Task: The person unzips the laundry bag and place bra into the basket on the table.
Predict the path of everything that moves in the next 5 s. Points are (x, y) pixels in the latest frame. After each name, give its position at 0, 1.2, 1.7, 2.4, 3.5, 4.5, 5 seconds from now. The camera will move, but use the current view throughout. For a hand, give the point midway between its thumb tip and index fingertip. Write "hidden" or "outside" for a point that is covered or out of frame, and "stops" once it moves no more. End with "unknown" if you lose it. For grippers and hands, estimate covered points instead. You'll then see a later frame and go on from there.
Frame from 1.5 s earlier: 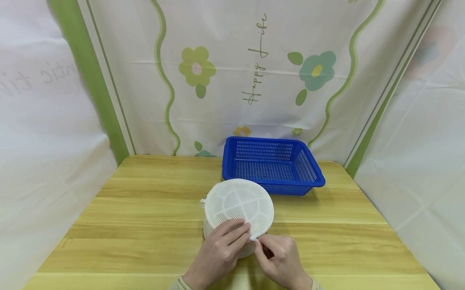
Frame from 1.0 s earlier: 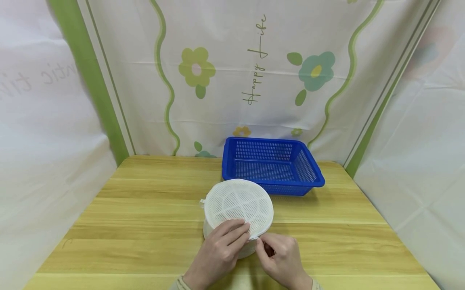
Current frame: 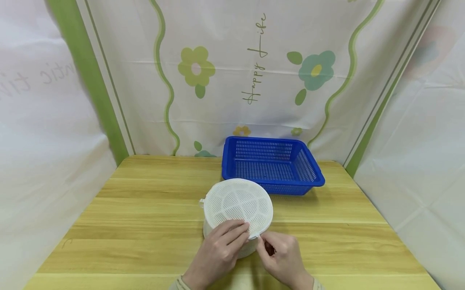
right hand: (262, 246) (258, 250) (260, 248) (258, 252) (259, 248) (256, 253) (258, 256)

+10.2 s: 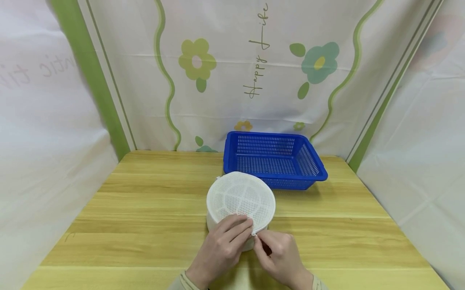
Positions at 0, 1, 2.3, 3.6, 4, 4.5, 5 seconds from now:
left hand: (252, 234) (250, 233) (246, 229) stops
right hand: (259, 246) (259, 244) (262, 241) (250, 234) (252, 235) (255, 233) (252, 236)

